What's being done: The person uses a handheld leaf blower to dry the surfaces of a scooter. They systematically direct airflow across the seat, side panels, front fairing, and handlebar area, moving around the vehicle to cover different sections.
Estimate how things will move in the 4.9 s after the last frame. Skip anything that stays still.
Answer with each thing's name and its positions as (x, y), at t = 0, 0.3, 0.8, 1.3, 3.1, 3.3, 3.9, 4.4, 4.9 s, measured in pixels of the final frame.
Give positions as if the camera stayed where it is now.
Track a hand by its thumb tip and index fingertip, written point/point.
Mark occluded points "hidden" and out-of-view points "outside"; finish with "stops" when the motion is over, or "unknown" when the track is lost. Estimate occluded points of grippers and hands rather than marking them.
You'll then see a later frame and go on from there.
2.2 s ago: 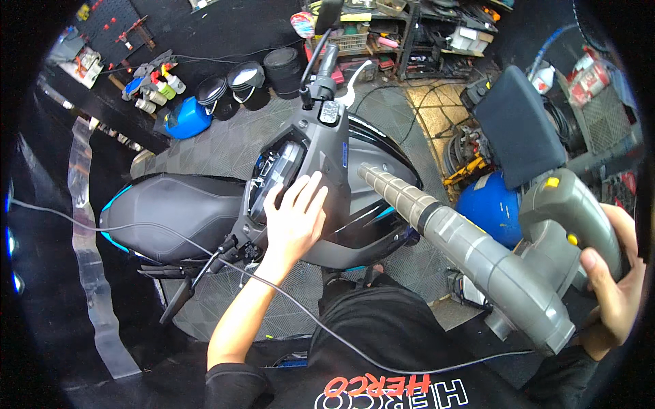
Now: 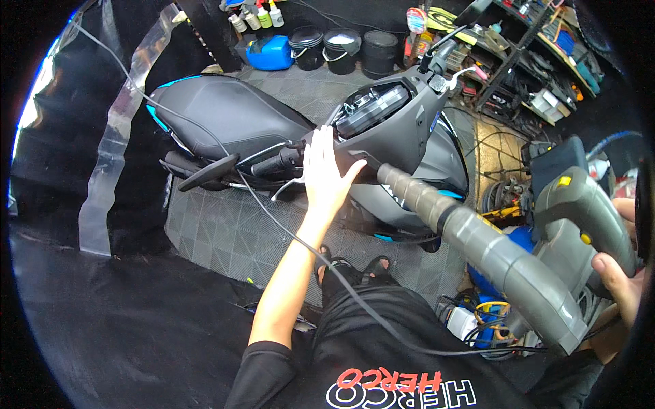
grey handheld leaf blower: hidden (508, 299) (404, 308) (346, 309) (439, 348) (449, 337) (454, 329) (467, 333) (464, 348)
black power cord: (305, 245) (290, 241) (266, 237) (264, 230) (274, 242) (307, 237) (299, 259) (294, 252) (307, 254)
left hand: (364, 163)/(331, 129) (350, 167)/(329, 137) (309, 183)/(307, 190) (299, 176)/(301, 172) (311, 204)/(307, 205) (350, 182)/(341, 192) (350, 185)/(339, 184) (364, 182)/(357, 179) (392, 208)/(398, 183)

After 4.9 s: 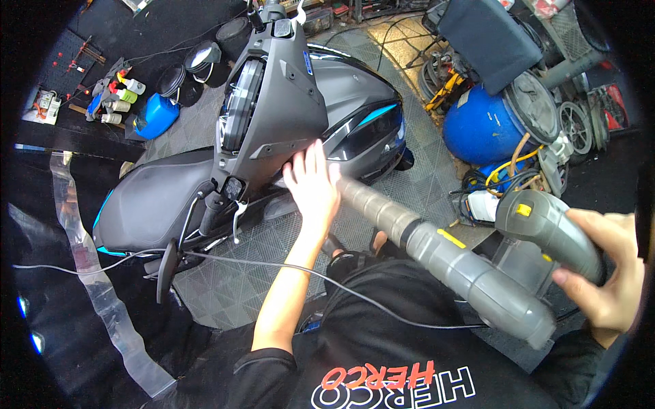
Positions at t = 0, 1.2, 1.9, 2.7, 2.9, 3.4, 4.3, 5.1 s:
grey handheld leaf blower: (491, 271) (514, 224) (499, 198) (489, 224) (488, 233) (470, 263) (472, 270) (469, 265)
black power cord: (295, 267) (308, 274) (311, 258) (311, 246) (306, 250) (290, 269) (285, 270) (299, 271)
left hand: (335, 167)/(322, 143) (320, 168)/(302, 150) (323, 157)/(289, 157) (319, 149)/(296, 156) (305, 156)/(296, 164) (273, 170)/(276, 171) (281, 182)/(294, 179) (328, 201)/(313, 204)
right hand: (565, 275)/(584, 213) (568, 230)/(570, 180) (564, 188)/(553, 144) (569, 229)/(578, 166) (566, 246)/(583, 183) (547, 254)/(565, 183) (546, 283)/(559, 221) (503, 262)/(495, 240)

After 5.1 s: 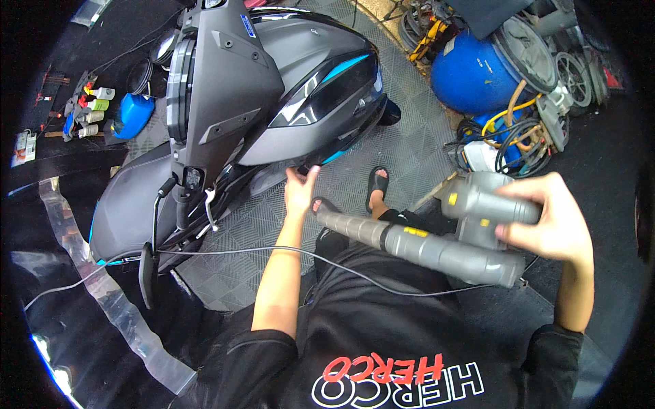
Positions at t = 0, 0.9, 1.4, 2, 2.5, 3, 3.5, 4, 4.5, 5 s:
grey handheld leaf blower: (466, 240) (415, 233) (453, 225) (461, 214) (471, 206) (496, 196) (452, 183) (380, 199) (345, 220) (424, 233)
black power cord: (287, 248) (306, 252) (297, 257) (297, 262) (307, 262) (300, 290) (290, 280) (283, 284) (285, 281) (276, 267)
left hand: (306, 170)/(292, 175) (306, 166)/(303, 166) (296, 165)/(300, 169) (289, 169)/(295, 176) (297, 175)/(302, 179) (284, 173)/(287, 167) (304, 166)/(305, 159) (290, 170)/(304, 163) (297, 170)/(304, 162) (301, 167)/(303, 169)
right hand: (506, 238)/(496, 208) (464, 237)/(469, 210) (498, 239)/(507, 213) (502, 233)/(509, 205) (511, 210)/(516, 191) (533, 211)/(535, 187) (485, 168)/(494, 151) (408, 162)/(435, 162) (378, 204)/(409, 184) (466, 246)/(494, 220)

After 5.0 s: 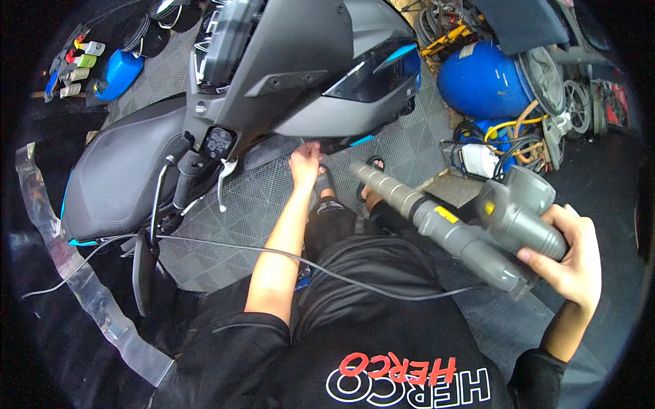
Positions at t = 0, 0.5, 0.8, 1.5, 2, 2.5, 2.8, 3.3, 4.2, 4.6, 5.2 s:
grey handheld leaf blower: (486, 233) (405, 235) (381, 272) (312, 228) (282, 215) (277, 219) (275, 227) (293, 226) (265, 235) (254, 247) (242, 230)
black power cord: (278, 253) (261, 263) (247, 239) (200, 276) (215, 278) (213, 275) (217, 269) (225, 268) (148, 297) (141, 288) (138, 286)
left hand: (316, 145)/(316, 148) (260, 183)/(269, 192) (256, 190)/(262, 189) (188, 244)/(201, 240) (202, 262)/(215, 254) (194, 271)/(204, 260) (207, 263)/(212, 262) (217, 259)/(220, 258) (137, 295)/(143, 293) (131, 284)/(135, 285) (134, 277)/(137, 279)
right hand: (525, 249)/(545, 229) (452, 239)/(458, 214) (425, 285)/(444, 259) (335, 230)/(340, 231) (310, 225)/(315, 227) (298, 223)/(302, 226) (299, 225)/(303, 228) (319, 230)/(323, 230) (283, 240)/(287, 242) (269, 246)/(274, 247) (256, 235)/(262, 235)

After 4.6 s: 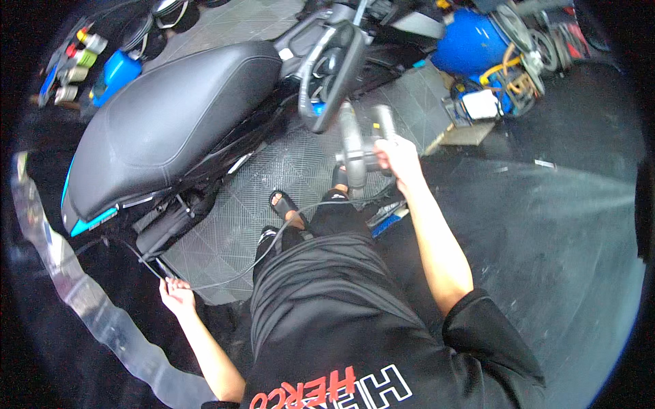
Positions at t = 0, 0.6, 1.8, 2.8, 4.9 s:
grey handheld leaf blower: (358, 151) (341, 137) (303, 195) (265, 226) (354, 150)
black power cord: (174, 283) (168, 286) (187, 292) (193, 291) (208, 265)
left hand: (160, 280)/(167, 281) (162, 275)/(166, 277) (181, 281)/(190, 279) (186, 282)/(199, 281) (209, 253)/(220, 268)
right hand: (379, 142)/(381, 146) (360, 138)/(362, 141) (330, 192)/(336, 189) (292, 245)/(296, 220) (362, 164)/(367, 160)

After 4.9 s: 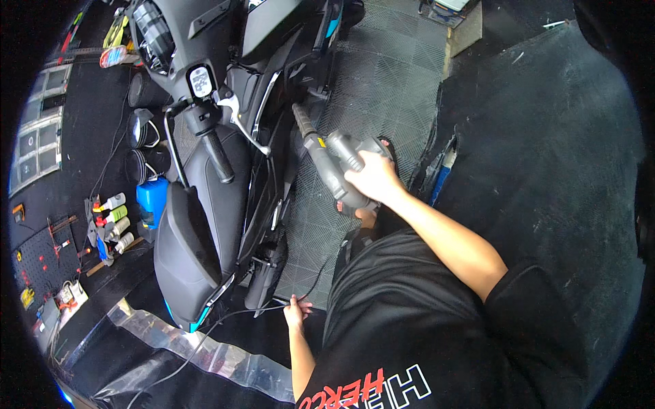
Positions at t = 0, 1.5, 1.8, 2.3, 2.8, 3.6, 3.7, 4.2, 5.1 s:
grey handheld leaf blower: (338, 166) (348, 170) (352, 170) (363, 154) (355, 148) (351, 166) (355, 159) (361, 173) (336, 174)
black power cord: (295, 303) (311, 309) (312, 309) (314, 311) (315, 313) (312, 292) (314, 288) (313, 284) (324, 305)
left hand: (291, 294)/(306, 299) (311, 298)/(324, 297) (311, 299)/(325, 298) (311, 301)/(324, 300) (314, 304)/(327, 302) (308, 284)/(321, 281) (310, 281)/(323, 278) (309, 276)/(321, 274) (319, 300)/(328, 295)
right hand: (352, 175)/(359, 163) (356, 178)/(360, 169) (360, 165)/(366, 160) (365, 150)/(370, 150) (365, 154)/(371, 153) (368, 164)/(375, 161) (372, 161)/(379, 156) (372, 160)/(378, 162) (346, 167)/(349, 167)

